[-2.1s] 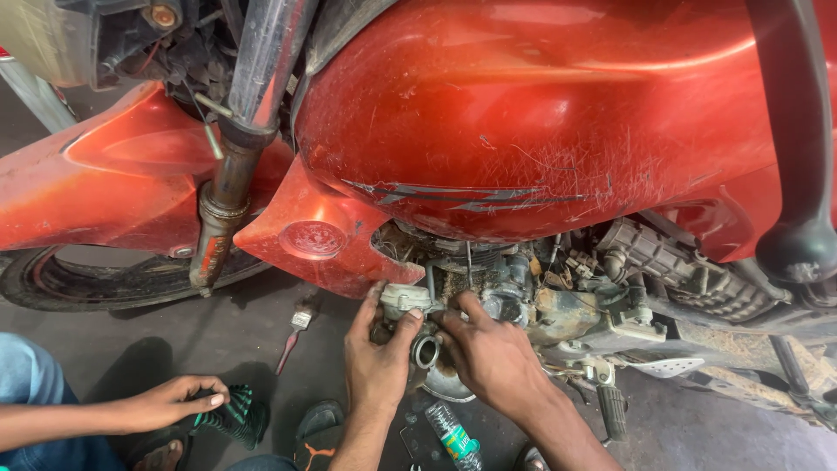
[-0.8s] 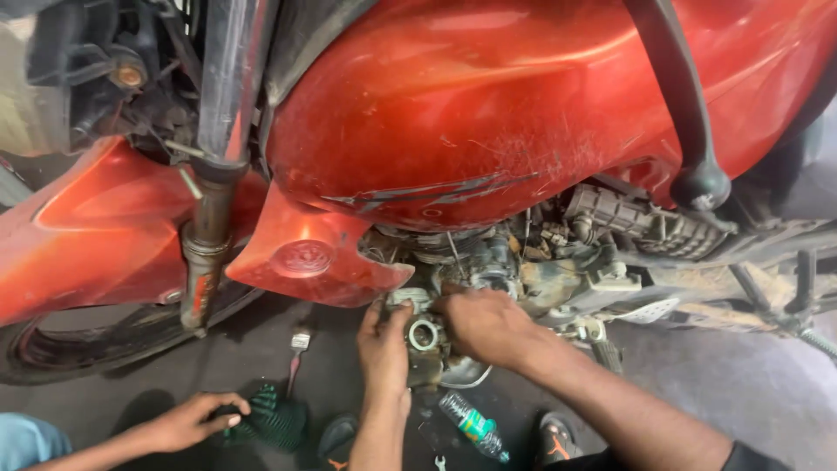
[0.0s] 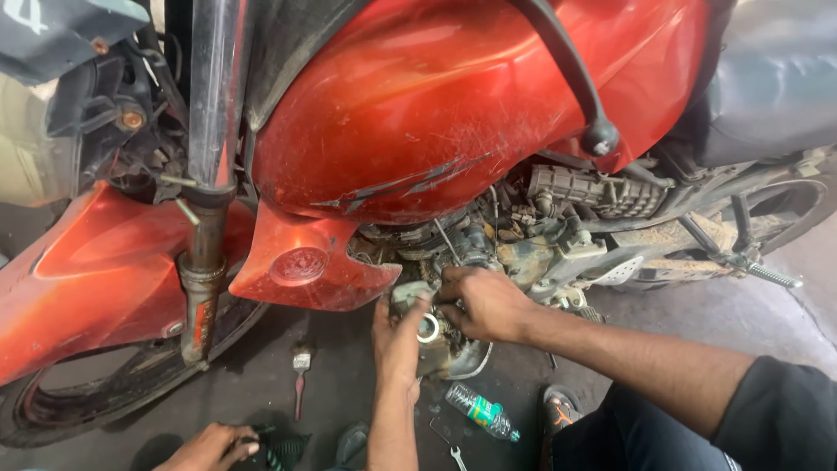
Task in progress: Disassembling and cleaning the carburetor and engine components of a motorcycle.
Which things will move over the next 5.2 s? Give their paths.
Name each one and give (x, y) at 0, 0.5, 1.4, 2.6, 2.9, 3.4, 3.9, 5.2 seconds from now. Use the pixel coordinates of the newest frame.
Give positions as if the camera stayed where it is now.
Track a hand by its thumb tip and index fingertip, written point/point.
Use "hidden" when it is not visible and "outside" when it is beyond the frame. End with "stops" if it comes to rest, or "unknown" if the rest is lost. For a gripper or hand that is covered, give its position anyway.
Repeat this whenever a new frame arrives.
metal carburetor with grey hose: (425, 326) (428, 327) (433, 309) stops
steel open-ended wrench: hidden (518, 344) (500, 344) (489, 341) (482, 330) (455, 271) (445, 282) (501, 350)
left hand: (421, 298)/(406, 285) (434, 310)/(406, 287) (435, 291)/(401, 270) stops
right hand: (448, 315)/(440, 302) (454, 292)/(459, 295) (443, 298)/(446, 311) (443, 297)/(444, 301) (476, 300)/(462, 279) (461, 228)/(451, 224) (442, 240)/(435, 236) (480, 349)/(474, 336)

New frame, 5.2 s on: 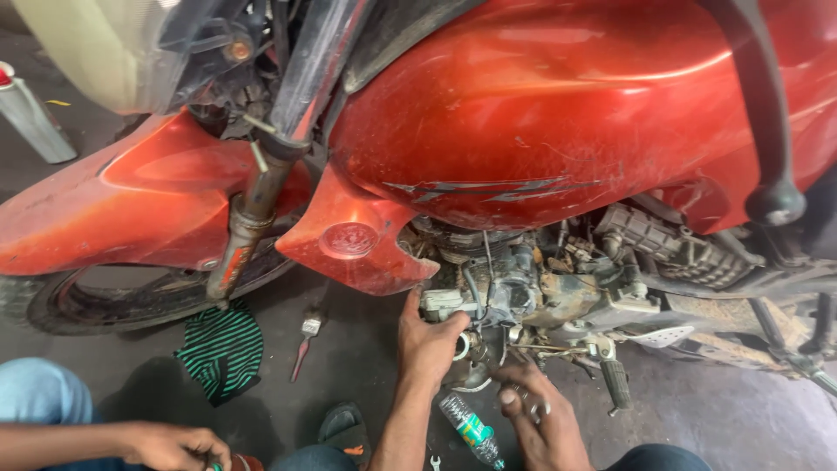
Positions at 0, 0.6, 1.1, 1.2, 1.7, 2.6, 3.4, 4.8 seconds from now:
steel open-ended wrench: (527, 396) (488, 285) (509, 377) (526, 379) (496, 294) (545, 331) (501, 377) (555, 374)
left hand: (463, 314)/(440, 278) (465, 313)/(442, 276) (469, 315)/(445, 279) (468, 314)/(445, 278) (468, 315)/(448, 281) (469, 317)/(445, 279) (473, 319)/(450, 279) (480, 324)/(454, 282)
right hand: (504, 389)/(500, 372) (478, 284)/(486, 300) (493, 375)/(490, 362) (509, 370)/(507, 361) (494, 279)/(498, 301) (531, 329)/(522, 328) (495, 378)/(494, 364) (532, 361)/(527, 351)

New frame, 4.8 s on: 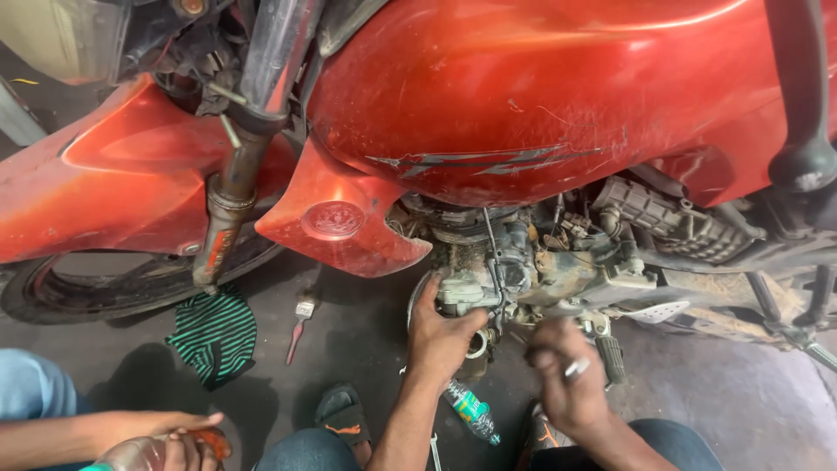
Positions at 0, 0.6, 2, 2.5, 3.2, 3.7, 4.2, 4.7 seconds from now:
metal carburetor with grey hose: (469, 315) (452, 328) (419, 328) (407, 323) (402, 316) (419, 329) (432, 323) (535, 333)
steel open-ended wrench: (562, 362) (515, 295) (560, 276) (547, 287) (437, 401) (428, 450) stops
black cable with brass plunger: hidden (490, 289) (489, 309) (485, 308) (544, 321) (544, 321) (544, 321) hidden
left hand: (483, 310)/(456, 267) (456, 312)/(438, 279) (400, 311)/(400, 261) (392, 309)/(388, 256) (388, 293)/(390, 270) (405, 306)/(394, 287) (421, 305)/(414, 291) (236, 407)/(255, 415)
right hand: (538, 349)/(533, 339) (512, 280)/(486, 296) (537, 265)/(524, 259) (526, 281)/(513, 270) (441, 420)/(434, 400) (441, 410)/(438, 396) outside/(427, 468) (496, 343)/(494, 315)

